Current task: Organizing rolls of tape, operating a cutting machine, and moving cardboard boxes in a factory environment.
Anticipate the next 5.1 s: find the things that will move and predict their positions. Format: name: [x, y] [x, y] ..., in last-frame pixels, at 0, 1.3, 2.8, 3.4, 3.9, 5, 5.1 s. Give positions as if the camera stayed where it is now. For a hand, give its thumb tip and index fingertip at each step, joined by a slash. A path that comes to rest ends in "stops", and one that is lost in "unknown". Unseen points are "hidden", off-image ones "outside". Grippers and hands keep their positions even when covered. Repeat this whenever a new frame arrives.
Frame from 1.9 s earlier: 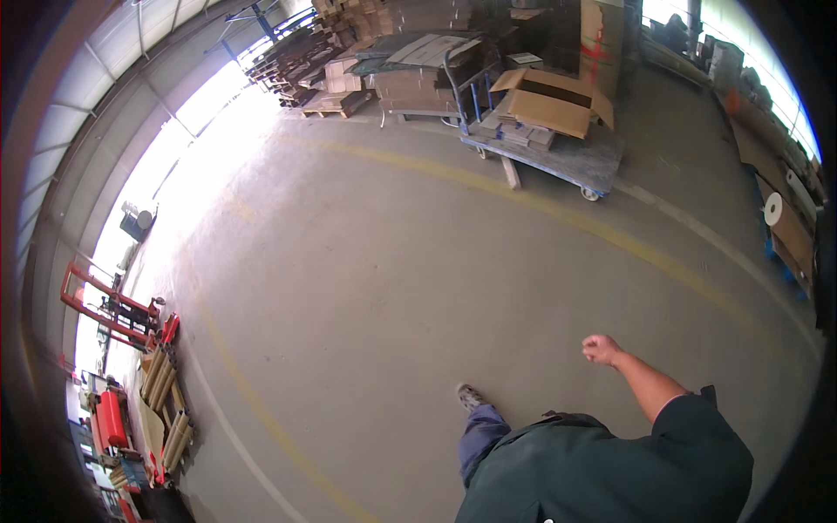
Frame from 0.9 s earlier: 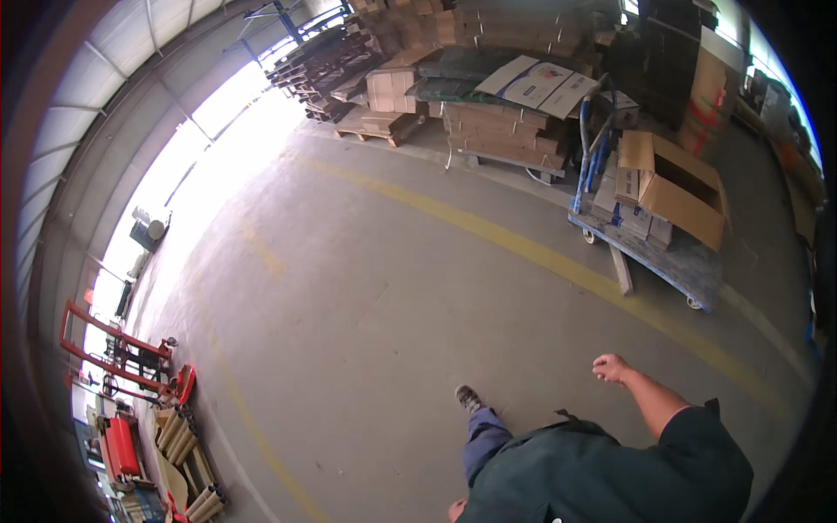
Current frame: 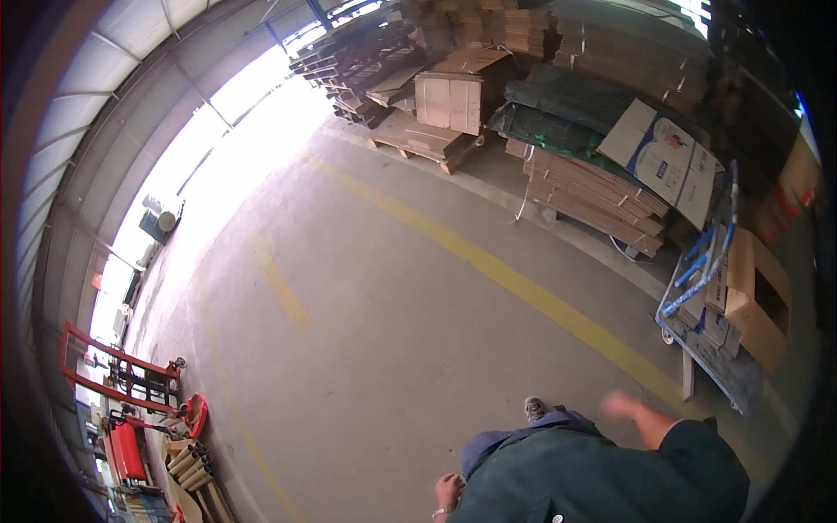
strapped bundle of flattened cardboard boxes: [449, 101] [449, 101] [449, 101] [449, 101] [445, 100] [424, 113] [425, 113]
left hand: [457, 478]/[456, 475] [365, 240]/[366, 243] [408, 120]/[408, 124] [416, 109]/[415, 114] [425, 101]/[424, 106] [436, 102]/[432, 108] [436, 102]/[432, 108]
right hand: [604, 412]/[605, 411] [462, 188]/[465, 190] [477, 105]/[480, 108] [480, 84]/[487, 84] [475, 88]/[483, 88] [452, 97]/[456, 98] [452, 97]/[455, 98]

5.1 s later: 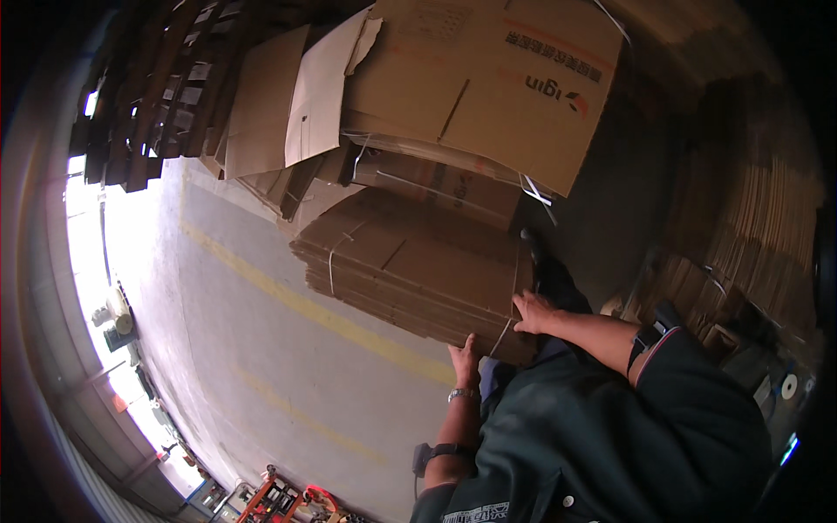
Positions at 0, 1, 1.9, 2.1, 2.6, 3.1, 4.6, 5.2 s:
strapped bundle of flattened cardboard boxes: [416, 272] [415, 274] [415, 276] [416, 276] [416, 274] [416, 273] [398, 293] [398, 294]
left hand: [473, 335]/[462, 333] [466, 344]/[460, 342] [467, 344]/[459, 341] [467, 343]/[460, 341] [466, 345]/[459, 343] [467, 344]/[459, 338] [366, 369]/[368, 359] [366, 370]/[369, 358]
right hand: [518, 328]/[518, 300] [512, 335]/[510, 306] [513, 334]/[512, 305] [512, 335]/[511, 304] [512, 335]/[510, 305] [506, 333]/[509, 309] [409, 391]/[387, 367] [405, 393]/[382, 370]

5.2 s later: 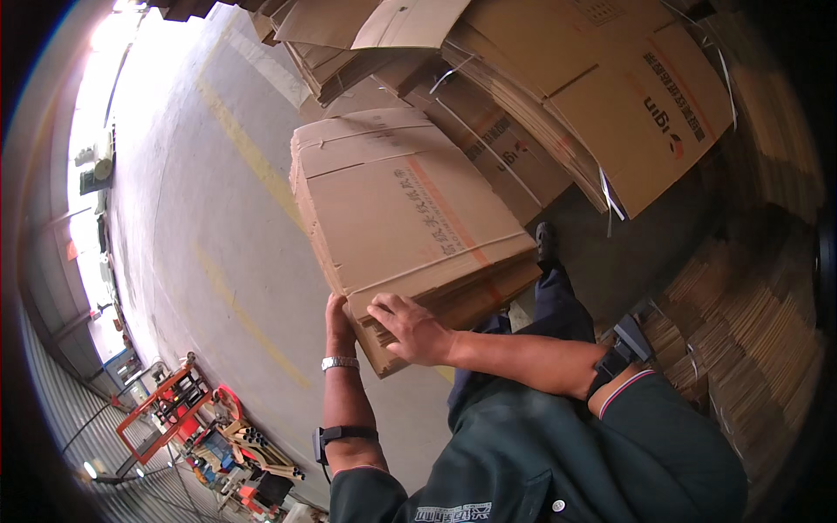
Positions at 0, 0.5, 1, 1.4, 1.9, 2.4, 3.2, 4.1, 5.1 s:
strapped bundle of flattened cardboard boxes: [405, 229] [405, 225] [414, 204] [483, 172] [489, 154] stops
left hand: [342, 297]/[350, 285] [355, 301]/[357, 290] [413, 293]/[404, 287] [536, 304]/[524, 278] [419, 328]/[414, 317] [416, 376]/[410, 368] [311, 369]/[310, 362] [235, 268]/[239, 262] [234, 81]/[241, 78]
right hand: [391, 344]/[376, 308] [405, 345]/[390, 312] [476, 329]/[469, 299] [614, 284]/[626, 262] [564, 324]/[571, 304] [546, 300]/[550, 282] [422, 328]/[431, 311] [320, 195]/[332, 186] [292, 248]/[297, 250]

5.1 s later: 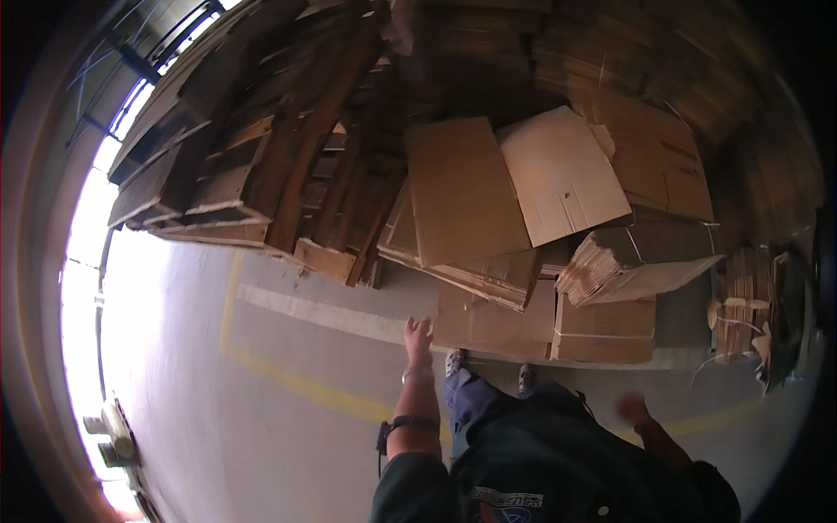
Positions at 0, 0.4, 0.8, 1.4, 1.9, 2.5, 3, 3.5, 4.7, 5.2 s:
loose flattened brown and pale cardboard box: [510, 183] [514, 186] [522, 182] [539, 181] [527, 172] [547, 162] [514, 90] [507, 176] stops
left hand: [427, 321]/[414, 319] [433, 263]/[427, 265] [444, 255]/[442, 258] [468, 250]/[466, 247] [468, 237]/[466, 227] [478, 190]/[470, 178] [428, 87]/[432, 84] [469, 302]/[466, 306] [384, 432]/[381, 430] [401, 405]/[404, 395]
right hand: [617, 407]/[620, 405] [553, 501]/[557, 500] [529, 505]/[532, 502] [506, 501]/[510, 498] [489, 473]/[490, 475] [508, 482]/[509, 483] [525, 478]/[526, 476] [526, 475]/[527, 472] [548, 429]/[549, 427] [500, 511]/[502, 507]

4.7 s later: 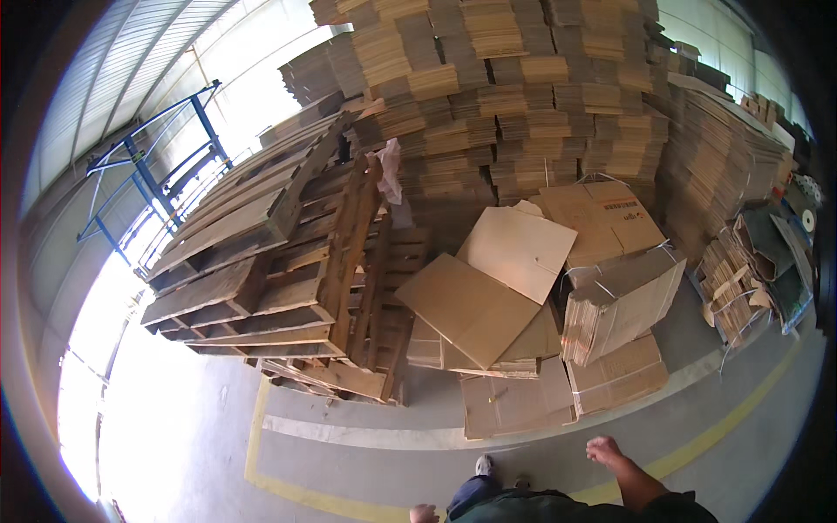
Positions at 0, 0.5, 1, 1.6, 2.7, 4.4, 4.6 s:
left hand: [438, 512]/[434, 511] [453, 470]/[453, 464] [456, 504]/[457, 499] [473, 503]/[473, 497] [437, 477]/[442, 476] [737, 432]/[736, 430] [725, 439]/[725, 438]
right hand: [590, 452]/[590, 452] outside outside outside outside unknown

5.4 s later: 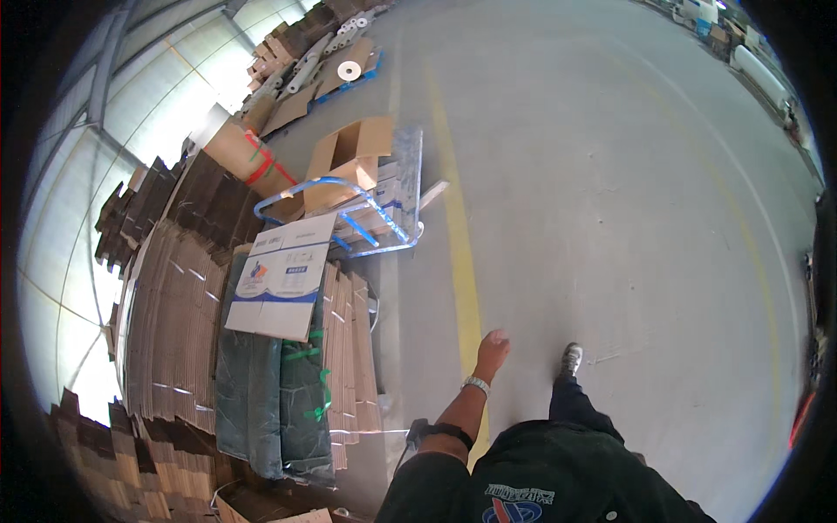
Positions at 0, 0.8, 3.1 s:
left hand: [500, 346]/[498, 339] [500, 227]/[498, 225] [541, 27]/[540, 27]
right hand: [621, 459]/[621, 458] [625, 221]/[625, 225] [592, 42]/[593, 44]

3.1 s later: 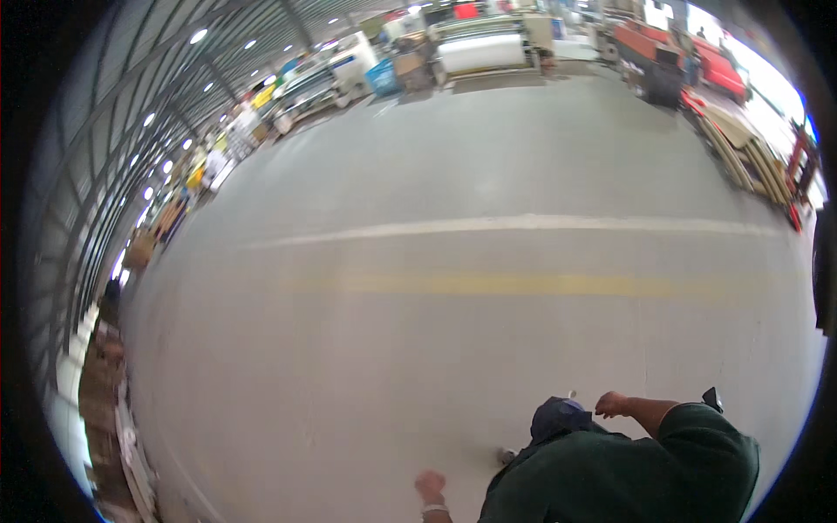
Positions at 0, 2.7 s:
left hand: [436, 474]/[435, 478] [323, 173]/[322, 176]
right hand: [596, 415]/[595, 415] [372, 134]/[372, 135]

